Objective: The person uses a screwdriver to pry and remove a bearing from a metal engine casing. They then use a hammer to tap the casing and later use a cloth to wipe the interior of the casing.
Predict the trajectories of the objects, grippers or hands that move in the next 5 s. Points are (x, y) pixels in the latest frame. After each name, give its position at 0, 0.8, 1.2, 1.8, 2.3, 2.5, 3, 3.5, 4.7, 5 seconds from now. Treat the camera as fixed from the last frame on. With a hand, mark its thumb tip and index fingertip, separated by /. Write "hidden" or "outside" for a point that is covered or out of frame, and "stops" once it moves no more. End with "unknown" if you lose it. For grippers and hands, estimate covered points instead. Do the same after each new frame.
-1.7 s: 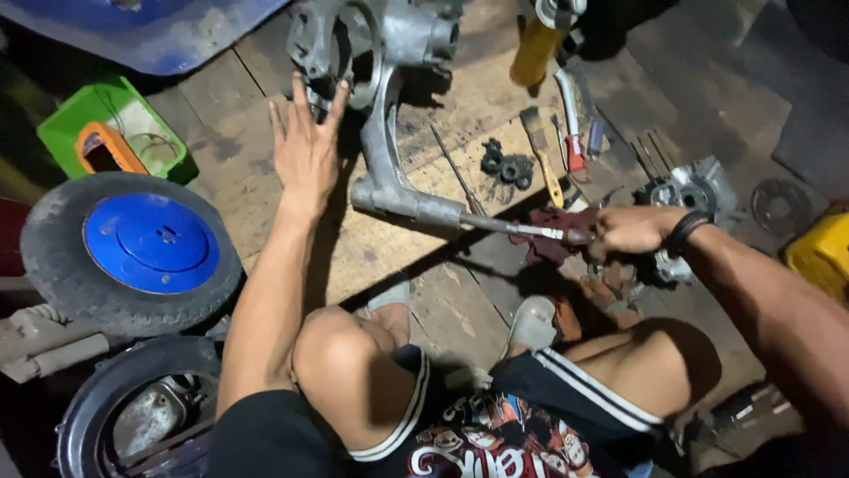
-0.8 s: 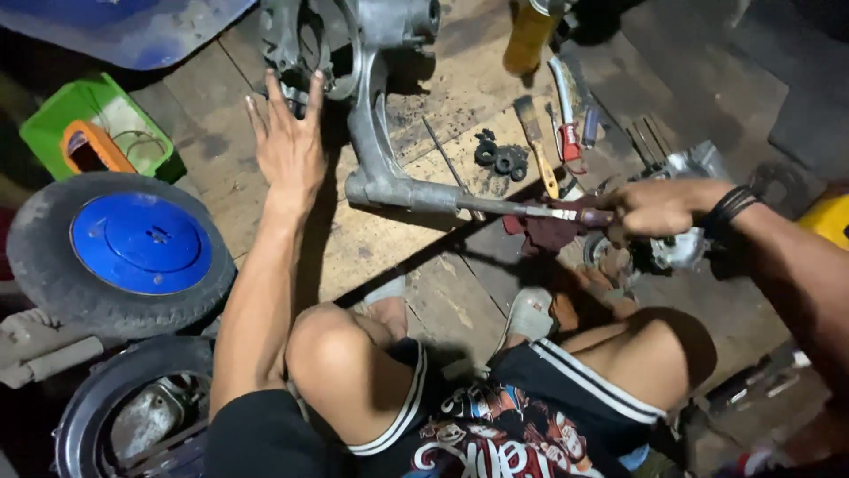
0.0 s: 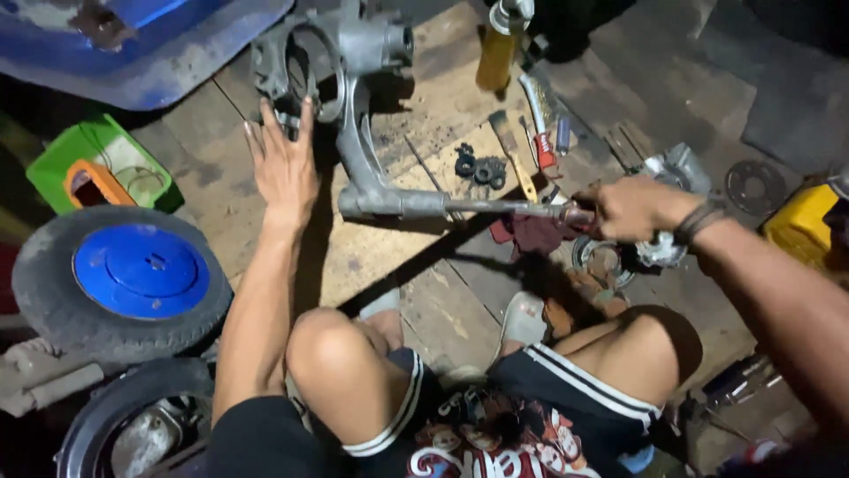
steel tube: (488, 206) (497, 212) (496, 216) (501, 215) (506, 214) (505, 213) (505, 211) stops
pliers with dark red handles: (564, 212) (566, 222) (569, 227) (578, 224) (584, 222) (588, 221) (586, 221) (584, 224) (596, 221) (600, 222)
left hand: (305, 157)/(304, 101) (335, 164)/(328, 104) (340, 176)/(329, 104) (334, 145)/(337, 106) (336, 162)/(330, 101) (338, 170)/(330, 103) (332, 147)/(335, 100) (336, 160)/(333, 103) (338, 173)/(326, 107) (303, 164)/(323, 102)
right hand: (599, 236)/(599, 218) (584, 242)/(584, 217) (589, 244)/(585, 234) (602, 248)/(593, 228) (611, 233)/(617, 231) (601, 245)/(606, 231) (609, 233)/(602, 224) (599, 247)/(608, 212) (622, 251)/(612, 207) (625, 246)/(619, 200)

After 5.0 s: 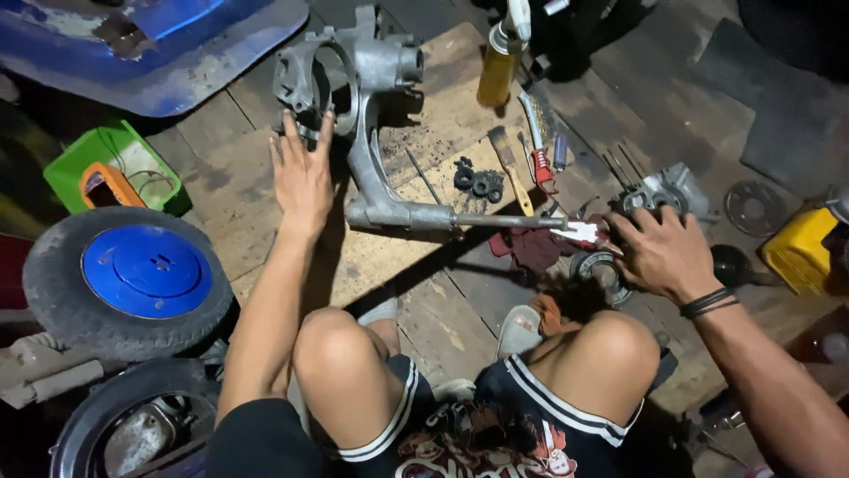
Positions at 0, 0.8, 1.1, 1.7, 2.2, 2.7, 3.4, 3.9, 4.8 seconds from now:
steel tube: (508, 222) (565, 224) (549, 216) (490, 156) (460, 119) (461, 127) stops
pliers with dark red handles: (594, 234) (652, 274) (635, 268) (570, 224) (501, 163) (500, 174) (511, 174) (510, 174) (523, 162)
left hand: (308, 170)/(328, 112) (310, 176)/(326, 110) (306, 171)/(330, 110) (337, 184)/(329, 118) (323, 163)/(330, 116) (326, 166)/(331, 118) stops
right hand: (619, 258)/(613, 213) (663, 302)/(670, 256) (648, 294)/(634, 253) (574, 250)/(576, 226) (505, 190)/(511, 184) (506, 192)/(516, 189) (518, 184)/(532, 186) (521, 180)/(535, 187) (538, 174)/(549, 175)

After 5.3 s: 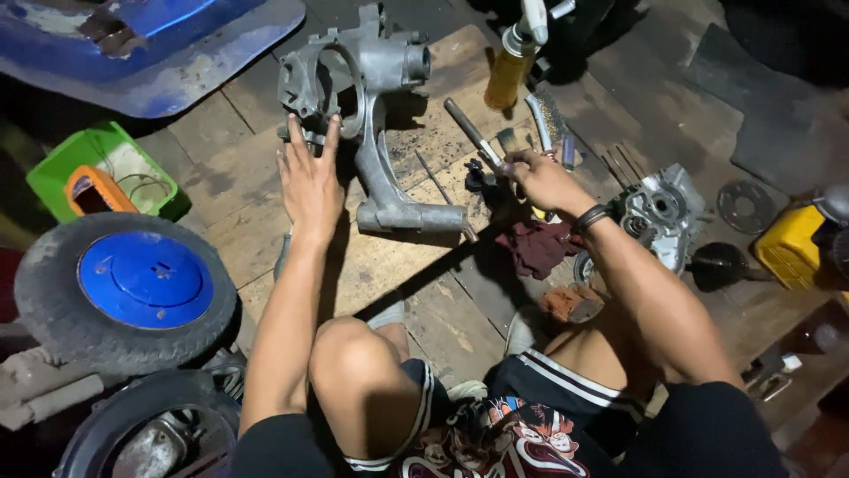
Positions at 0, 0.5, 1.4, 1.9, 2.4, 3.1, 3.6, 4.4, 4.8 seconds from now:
grey metal engine casing with swing arm: (367, 106) (346, 115) (330, 124) stops
pliers with dark red handles: (501, 166) (491, 170) (479, 185) (479, 191) (473, 196) (429, 198) (459, 123) (265, 268) (278, 269)
left hand: (332, 181)/(334, 121) (319, 200)/(291, 136) (287, 194)/(241, 145) (285, 195)/(229, 159) (305, 275)/(290, 272) (313, 270)/(294, 261) (331, 220)/(298, 183) (283, 267)/(253, 262) (286, 269)/(262, 259)
right hand: (508, 174)/(505, 166) (505, 182)/(496, 165) (495, 201)/(488, 184) (489, 202)/(484, 185) (484, 215)/(485, 200) (445, 201)/(436, 186) (477, 147)/(484, 133) (419, 239)/(424, 220) (420, 237)/(430, 223)

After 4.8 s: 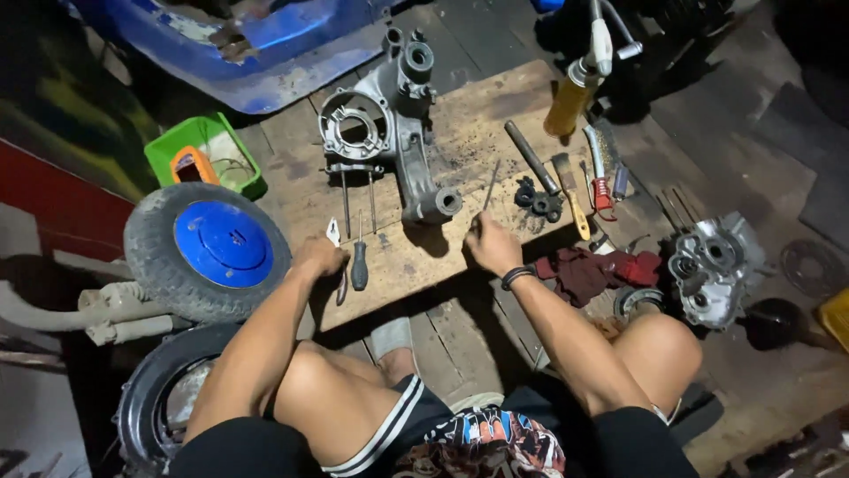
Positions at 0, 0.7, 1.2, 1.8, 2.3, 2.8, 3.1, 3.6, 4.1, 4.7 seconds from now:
pliers with dark red handles: (336, 248) hidden hidden (342, 275) stops
long thin screwdriver with brown handle: (486, 203) (495, 264) (502, 259) (507, 253) (499, 275) stops
left hand: (342, 250)/(322, 240) (360, 224)/(345, 213) (361, 227)/(345, 238) (369, 239)/(346, 240) (359, 243)/(344, 232) (358, 240)/(343, 227) (362, 239)/(344, 228) (362, 242)/(340, 242) (367, 240)/(345, 234) (359, 244)/(345, 224)
right hand: (467, 239)/(478, 228) (515, 295)/(509, 289) (512, 289)/(523, 292) (516, 286)/(529, 289) (517, 311)/(528, 321) (508, 310)/(517, 313) (504, 300)/(515, 299) (509, 305)/(523, 313) (515, 303)/(520, 298) (508, 303)/(521, 309)

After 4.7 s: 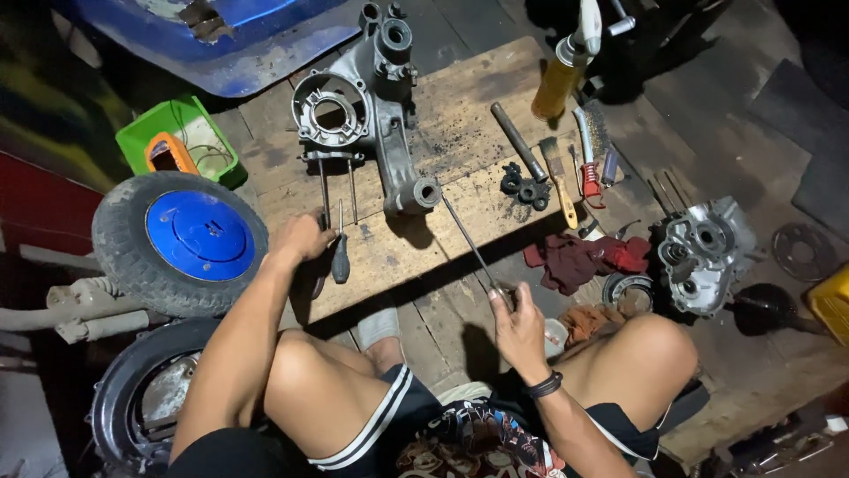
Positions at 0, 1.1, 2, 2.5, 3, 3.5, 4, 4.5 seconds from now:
long thin screwdriver with brown handle: (480, 262) (491, 225) (502, 236) (490, 229) (494, 246) (512, 208) (505, 224) (505, 224)
left hand: (338, 234)/(325, 213) (345, 224)/(318, 228) (349, 220)/(318, 227) (334, 225)/(318, 204) (344, 222)/(326, 206) (335, 210)/(315, 208) (342, 173)/(297, 159) (365, 194)/(308, 147)
right hand: (488, 296)/(502, 301) (498, 241)/(506, 238) (518, 248)/(508, 263) (497, 245)/(503, 248) (506, 249)/(507, 257) (546, 235)/(542, 225) (553, 257)/(543, 243) (569, 238)/(532, 221)

